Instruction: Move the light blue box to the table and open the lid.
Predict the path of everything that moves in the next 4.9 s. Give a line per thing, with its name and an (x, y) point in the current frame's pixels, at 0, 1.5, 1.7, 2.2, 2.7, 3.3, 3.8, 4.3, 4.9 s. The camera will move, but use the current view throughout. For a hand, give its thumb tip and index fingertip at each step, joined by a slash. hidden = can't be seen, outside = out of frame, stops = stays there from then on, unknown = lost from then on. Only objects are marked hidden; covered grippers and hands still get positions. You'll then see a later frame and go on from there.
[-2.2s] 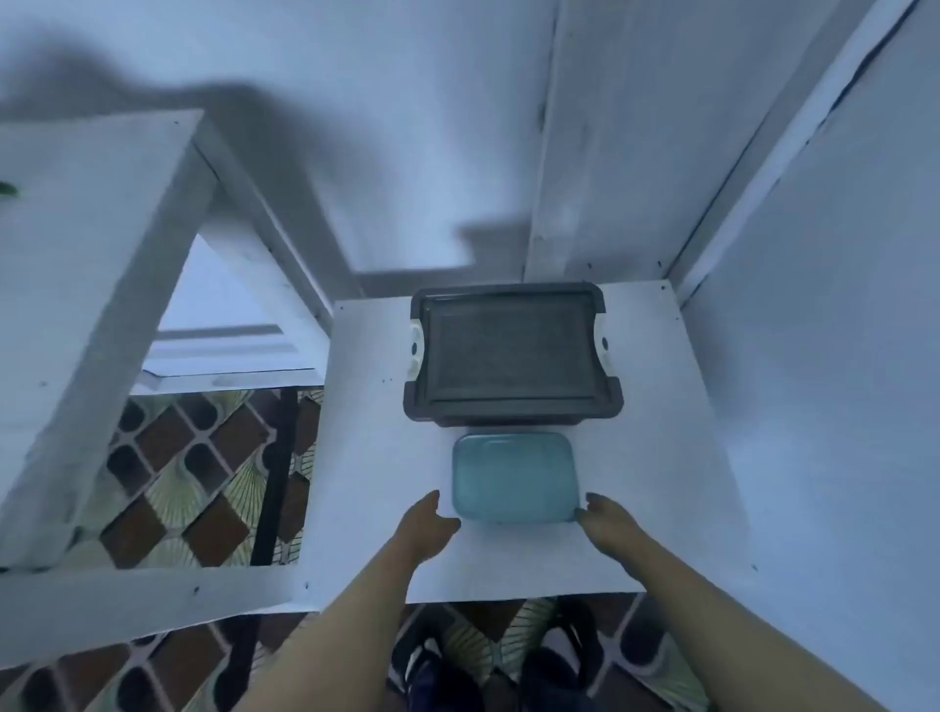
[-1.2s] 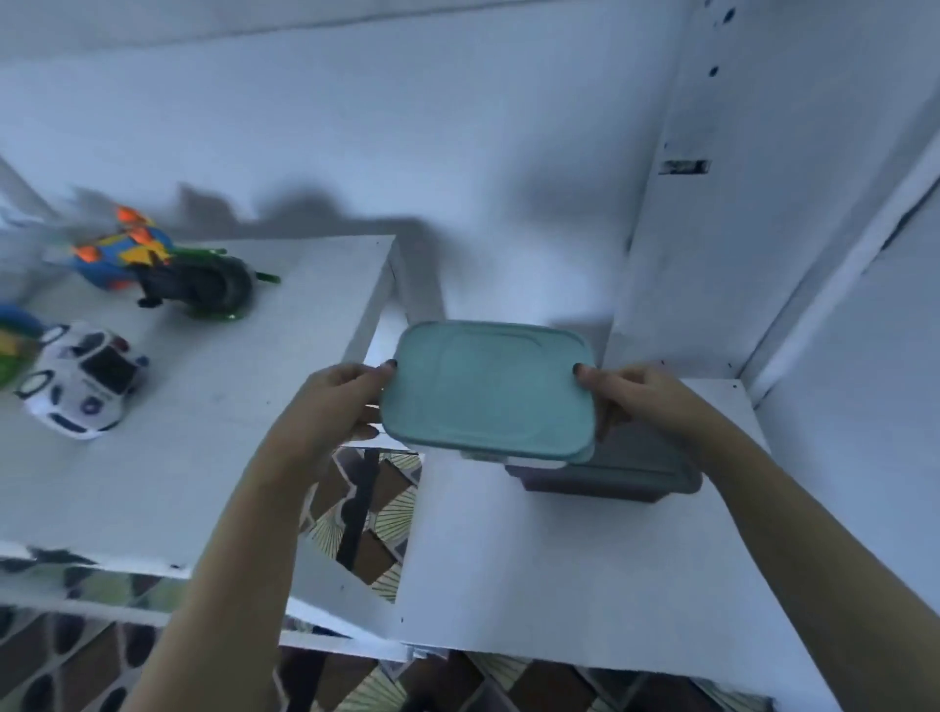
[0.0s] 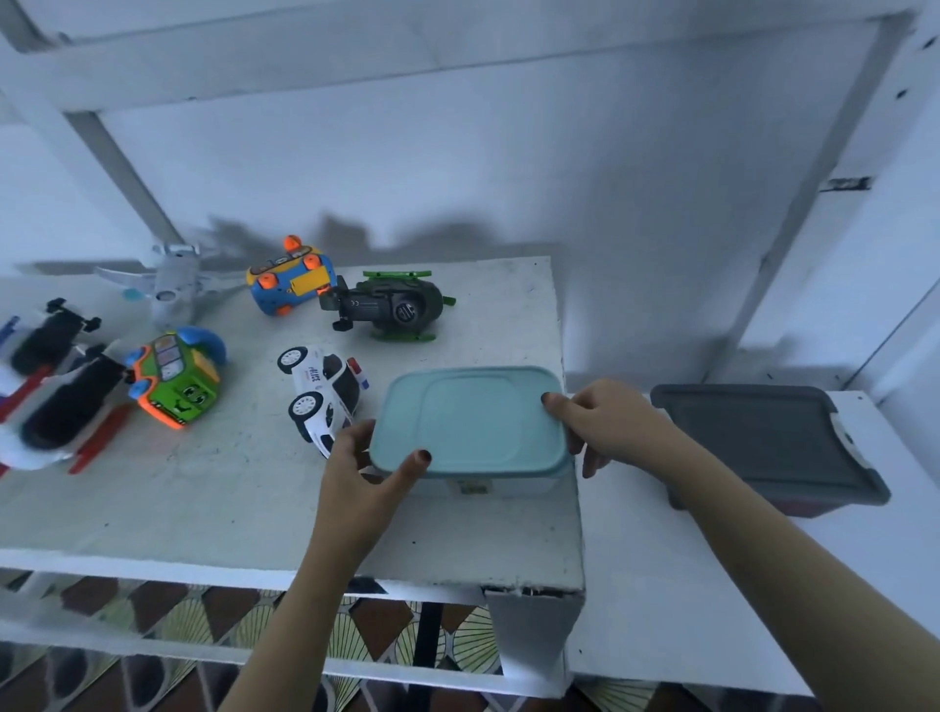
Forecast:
light blue lid: (470, 421) (455, 414) (452, 413) (433, 402) (475, 311) (526, 337) (525, 323) (526, 368) (479, 524)
clear plastic box: (473, 458) (468, 457) (467, 453) (467, 436) (465, 436) (465, 438) (462, 407) stops
left hand: (441, 442)/(387, 419) (446, 483)/(406, 408) (445, 482)/(404, 408) (445, 477)/(398, 411) (450, 488)/(400, 407) (457, 480)/(398, 396) (460, 447)/(415, 382) (380, 416)/(385, 384) (381, 502)/(376, 506)
right hand: (544, 393)/(570, 444) (519, 420)/(486, 414) (501, 421)/(491, 421) (485, 381)/(482, 377) (525, 268)/(519, 290) (591, 340)/(560, 340) (587, 340)/(557, 337) (597, 327)/(575, 334) (547, 472)/(559, 466)

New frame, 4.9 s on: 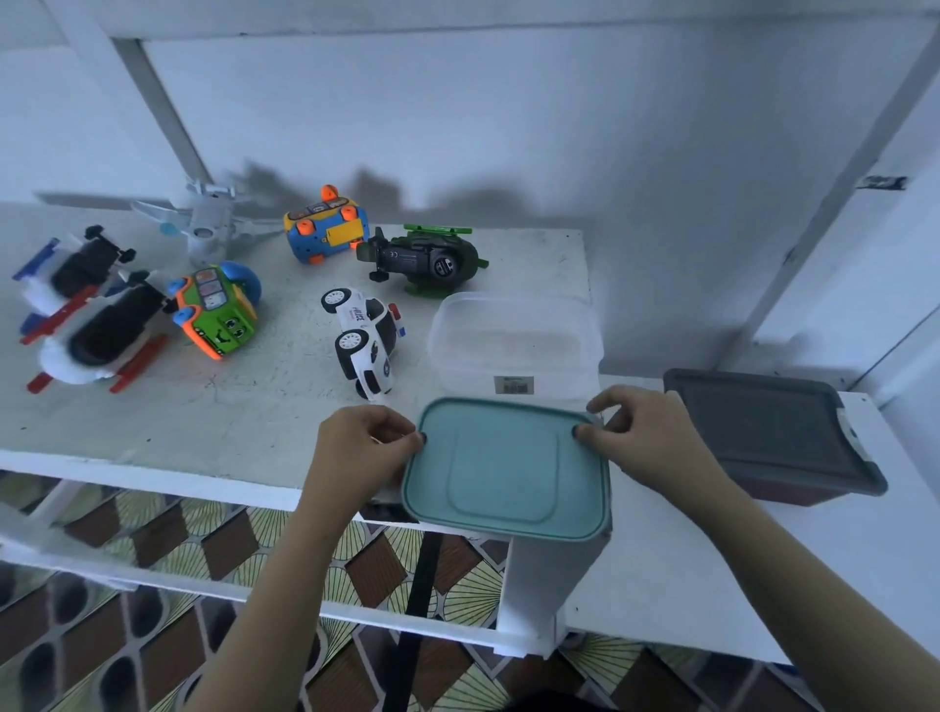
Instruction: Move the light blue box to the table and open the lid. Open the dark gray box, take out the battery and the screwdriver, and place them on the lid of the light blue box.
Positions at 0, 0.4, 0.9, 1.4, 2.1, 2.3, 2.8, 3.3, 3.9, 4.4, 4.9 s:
light blue lid: (507, 468) (507, 452) (510, 429) (511, 431) (493, 432) (493, 432) hidden hidden hidden hidden hidden
clear plastic box: (515, 344) (513, 342) (511, 324) (513, 323) (500, 320) (500, 320) hidden hidden hidden hidden hidden
dark gray lid: (774, 430) (774, 430) (774, 430) (774, 430) (774, 430) (774, 430) (771, 422) (766, 432) (777, 421) (797, 573) (768, 567)
left hand: (418, 438)/(417, 439) (420, 424)/(424, 427) (421, 396)/(422, 407) (421, 398)/(422, 402) (762, 423)/(768, 405) (746, 451)/(739, 432) (688, 426)/(680, 431) (668, 438)/(666, 438) (693, 415)/(697, 400) (697, 560)/(702, 554) (686, 559)/(665, 537)
right hand: (579, 423)/(590, 418) (591, 334)/(596, 348) (583, 317)/(581, 330) (588, 320)/(587, 332) (744, 419)/(734, 429) (829, 471)/(825, 475) (866, 443)/(871, 454) (878, 460)/(879, 465) (854, 415)/(864, 410) (906, 564)/(897, 560) (867, 562)/(864, 556)

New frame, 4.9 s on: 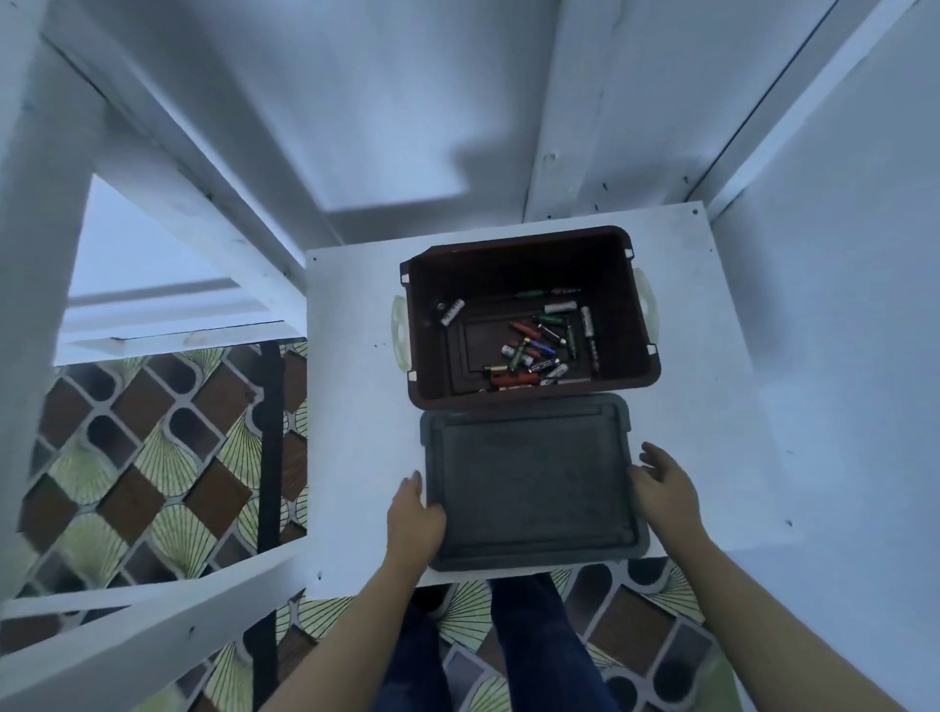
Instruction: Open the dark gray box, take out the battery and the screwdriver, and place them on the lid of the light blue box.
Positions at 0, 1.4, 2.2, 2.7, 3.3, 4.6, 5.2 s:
red-handled screwdriver: (513, 380) hidden (525, 307) (548, 302) (551, 303) (551, 286) hidden
handful of batteries (white, red, green, black): hidden hidden (510, 371) (518, 378) (514, 322) (505, 322) outside
handful of batteries (blue, white, green): hidden hidden (535, 308) (558, 305) (563, 308) (563, 303) outside
left hand: (429, 506)/(418, 473) (476, 344)/(471, 329) (515, 384)/(512, 373) (516, 381)/(506, 377) (531, 325)/(501, 294) (506, 305)/(506, 326) outside
right hand: (633, 460)/(640, 443) (506, 373)/(494, 321) (523, 328)/(523, 316) (543, 323)/(543, 313) (542, 321)/(544, 317) (534, 314)/(537, 313) outside

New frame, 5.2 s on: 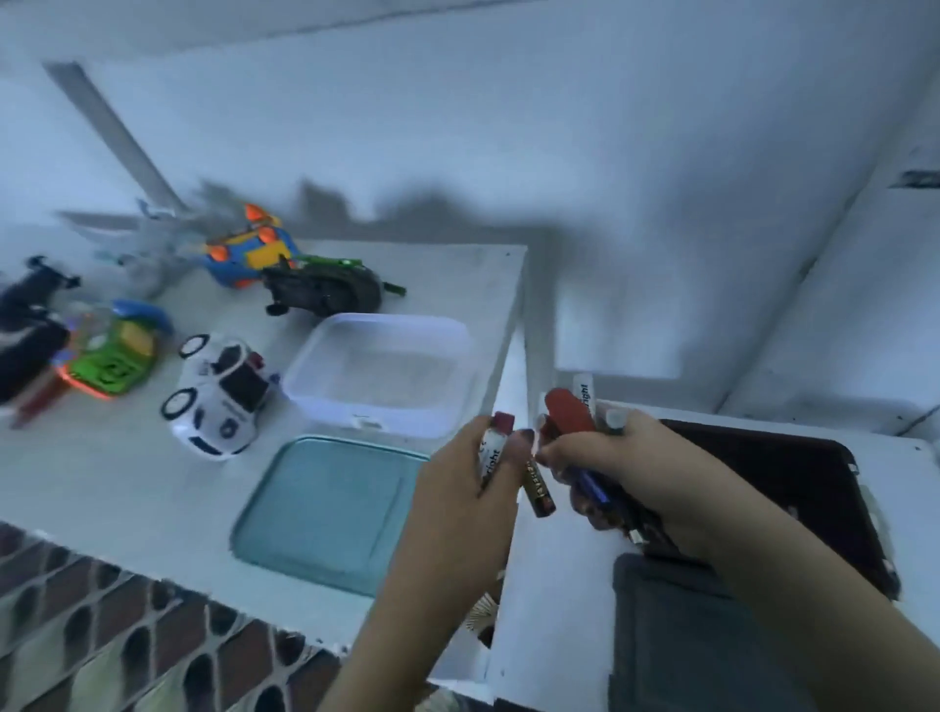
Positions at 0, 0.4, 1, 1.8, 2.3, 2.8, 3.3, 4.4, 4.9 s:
red-handled screwdriver: (576, 421) (313, 484) (318, 456) (328, 467) (328, 434) (178, 347) (174, 431) (255, 433) hidden
handful of batteries (white, red, green, black): (511, 461) (298, 479) (301, 462) (291, 486) (284, 483) (270, 477) (270, 477) (270, 477) hidden
handful of batteries (blue, white, green): (599, 462) (348, 470) (346, 467) hidden hidden (345, 458) (345, 458) (345, 458) hidden
left hand: (523, 423)/(525, 466) (296, 458)/(300, 476) (287, 457)/(285, 414) (294, 488)/(304, 427) (311, 514)/(281, 426) (260, 498)/(236, 442) (171, 494)/(148, 467) (718, 556)/(742, 530) (737, 532)/(746, 521)
right hand: (533, 455)/(547, 453) (303, 502)/(312, 506) (303, 462)/(323, 416) (311, 486)/(334, 448) (322, 448)/(329, 432) (177, 372)/(166, 337) (193, 403)/(173, 407) (774, 546)/(760, 517) (803, 529)/(805, 517)

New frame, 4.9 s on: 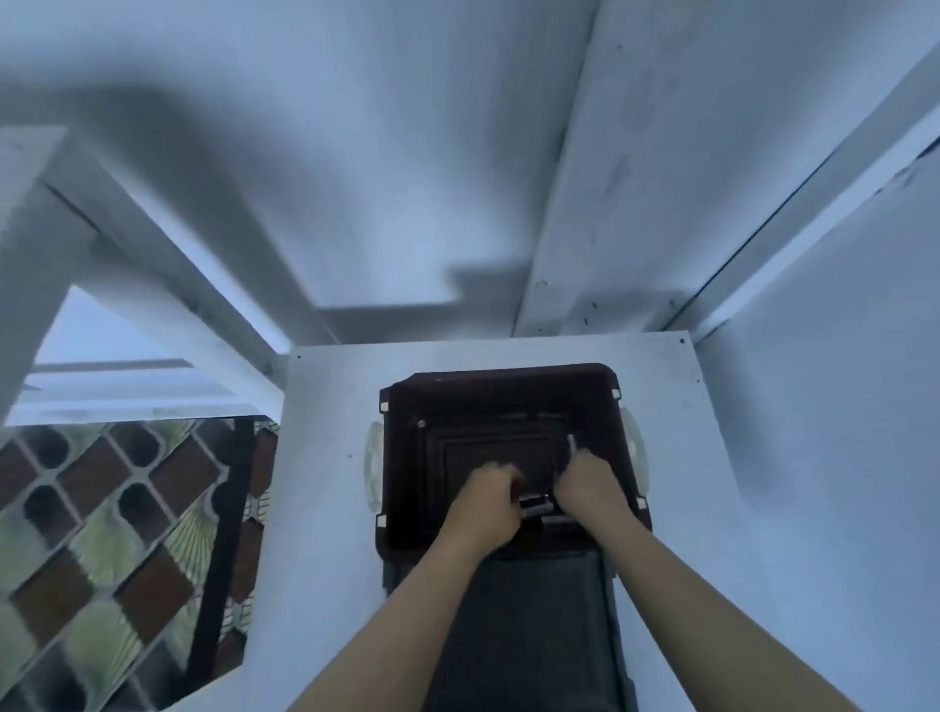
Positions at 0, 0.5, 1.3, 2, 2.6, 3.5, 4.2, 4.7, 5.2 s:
handful of batteries (white, black, green): (532, 505) (540, 504) (549, 504) (549, 515) (516, 506) (466, 493) (519, 441) (490, 414) (467, 418)
handful of batteries (red, blue, white): hidden hidden hidden hidden hidden hidden hidden (544, 427) (526, 424)
left hand: (508, 498)/(522, 478) (531, 508)/(535, 504) (542, 506)/(542, 510) (538, 505)/(524, 500) (472, 515)/(461, 514) (465, 494)/(457, 493) (501, 429)/(504, 417) (484, 416)/(478, 422) (467, 417)/(459, 423)
right hand: (574, 476)/(580, 455) (565, 446)/(568, 436) (566, 432)/(562, 416) (546, 437)/(545, 447) (528, 459)/(555, 467) (555, 506)/(553, 509) (552, 440)/(555, 419) (531, 422)/(549, 422) (506, 418)/(516, 426)

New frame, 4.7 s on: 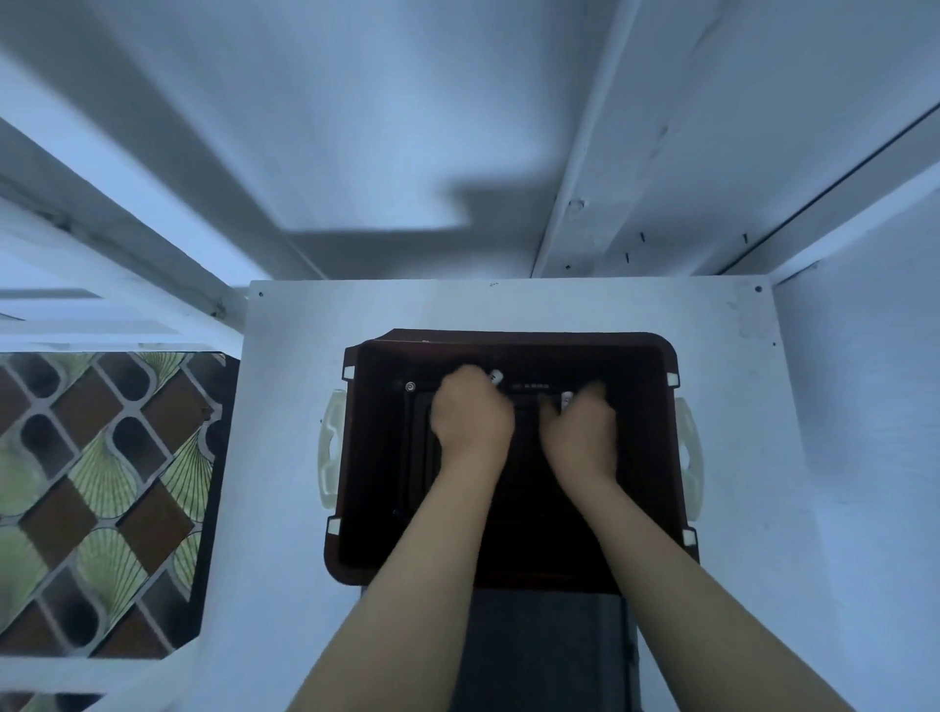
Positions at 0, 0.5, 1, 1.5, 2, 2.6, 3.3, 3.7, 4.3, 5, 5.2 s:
handful of batteries (white, black, green): (495, 379) (465, 383) (462, 383) (463, 393) (364, 421) hidden hidden hidden hidden hidden hidden
handful of batteries (red, blue, white): (566, 399) (541, 393) (552, 396) (538, 404) (454, 396) hidden hidden hidden hidden hidden hidden
left hand: (486, 382)/(479, 389) (464, 382)/(455, 388) (481, 384)/(481, 391) (476, 397)/(473, 401) (371, 408)/(378, 413) unknown
right hand: (548, 393)/(572, 392) (515, 383)/(529, 394) (534, 388)/(527, 403) (521, 393)/(512, 400) (433, 379)/(418, 403) unknown

